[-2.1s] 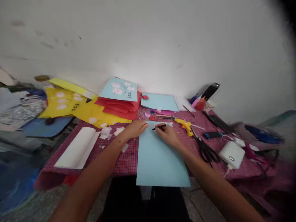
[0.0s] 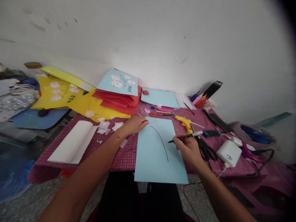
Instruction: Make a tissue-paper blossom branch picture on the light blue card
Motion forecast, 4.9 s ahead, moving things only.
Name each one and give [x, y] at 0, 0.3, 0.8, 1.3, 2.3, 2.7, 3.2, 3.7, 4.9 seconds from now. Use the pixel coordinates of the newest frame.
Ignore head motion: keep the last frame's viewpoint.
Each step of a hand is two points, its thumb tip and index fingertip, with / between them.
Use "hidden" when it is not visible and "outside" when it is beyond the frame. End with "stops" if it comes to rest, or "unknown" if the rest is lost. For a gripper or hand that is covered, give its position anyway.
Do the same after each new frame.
black marker with white end: [185, 143] [186, 138] [172, 127] [168, 132] [171, 130] [177, 143] [171, 150] [174, 149] [184, 147]

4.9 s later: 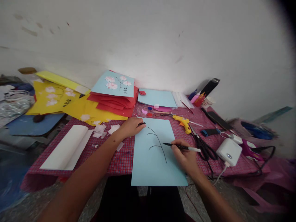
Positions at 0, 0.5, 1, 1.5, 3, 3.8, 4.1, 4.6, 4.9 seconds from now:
black marker with white end: [182, 147] [173, 132] [171, 134] [167, 135] [180, 143] [173, 122] [164, 119] [168, 126] [167, 126]
right hand: [173, 146]/[172, 144] [167, 132]/[165, 130] [166, 134]/[164, 131] [164, 136]/[160, 132] [175, 143]/[173, 140] [167, 122]/[165, 119] [159, 119]/[157, 119] [162, 126]/[161, 126] [162, 126]/[160, 125]

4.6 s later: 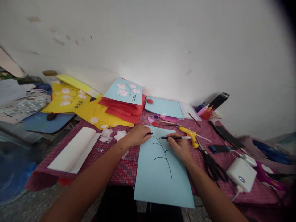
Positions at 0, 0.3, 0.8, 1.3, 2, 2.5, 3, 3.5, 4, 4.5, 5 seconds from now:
black marker with white end: [175, 138] [175, 137] [169, 137] [170, 137] [170, 137] [171, 137] [169, 137] [169, 137] [171, 137] [169, 137] [177, 136]
right hand: [169, 138]/[168, 137] [169, 138]/[167, 136] [163, 138]/[162, 137] [164, 138]/[162, 137] [165, 138]/[163, 137] [165, 137]/[163, 137] [164, 138]/[162, 138] [164, 138]/[162, 138] [165, 138]/[163, 137] [164, 138]/[162, 137] [169, 136]/[168, 135]

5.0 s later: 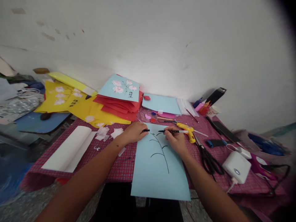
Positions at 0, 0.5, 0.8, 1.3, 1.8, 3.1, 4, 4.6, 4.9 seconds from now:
black marker with white end: [173, 131] [175, 140] [176, 141] [173, 143] [173, 142] [174, 142] [180, 144] [179, 150] [179, 150]
right hand: [166, 132]/[165, 131] [169, 140]/[167, 137] [170, 141]/[167, 139] [168, 142]/[166, 140] [168, 142]/[166, 140] [168, 141]/[166, 141] [173, 145]/[171, 144] [172, 150]/[171, 150] [172, 150]/[171, 151]

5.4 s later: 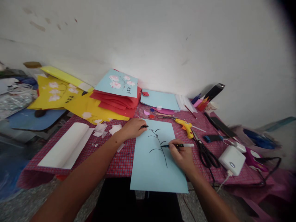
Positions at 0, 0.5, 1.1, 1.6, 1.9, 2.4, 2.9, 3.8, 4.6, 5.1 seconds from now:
black marker with white end: [178, 146] [177, 146] [180, 145] [181, 146] [187, 151] [184, 152] [183, 154] [183, 153] [186, 154] [176, 122]
right hand: [172, 145]/[170, 147] [171, 145]/[169, 146] [174, 144]/[172, 146] [175, 145]/[173, 147] [178, 149]/[177, 150] [178, 151]/[176, 154] [177, 152]/[175, 155] [177, 152]/[175, 155] [179, 153]/[177, 157] [171, 122]/[169, 119]

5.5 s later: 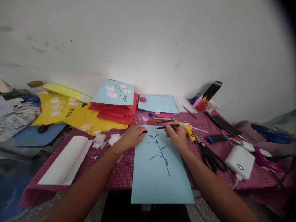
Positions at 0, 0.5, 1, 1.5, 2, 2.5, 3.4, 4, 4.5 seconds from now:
black marker with white end: [173, 126] [169, 129] [163, 133] [167, 130] [180, 121] [172, 123] [177, 127] [177, 126] [197, 137]
black marker cap: [145, 132] [145, 133] [148, 136] [153, 134] [166, 126] [165, 131] [168, 120] [173, 117] [176, 135]
light blue card: [158, 161] [158, 161] [158, 161] [158, 161] [158, 161] [158, 161] [158, 161] [159, 155] [158, 157]
left hand: [146, 134]/[147, 132] [147, 137]/[145, 136] [149, 138]/[146, 138] [150, 137]/[149, 137] [135, 125]/[141, 124] [137, 126]/[141, 126] [145, 143]/[147, 133] [144, 138]/[146, 130] [147, 136]/[149, 132]
right hand: [168, 126]/[167, 127] [164, 130]/[162, 130] [157, 133]/[156, 133] [158, 131]/[157, 134] [175, 121]/[170, 123] [171, 122]/[169, 125] [171, 124]/[171, 121] [173, 123]/[171, 120] [184, 133]/[179, 132]

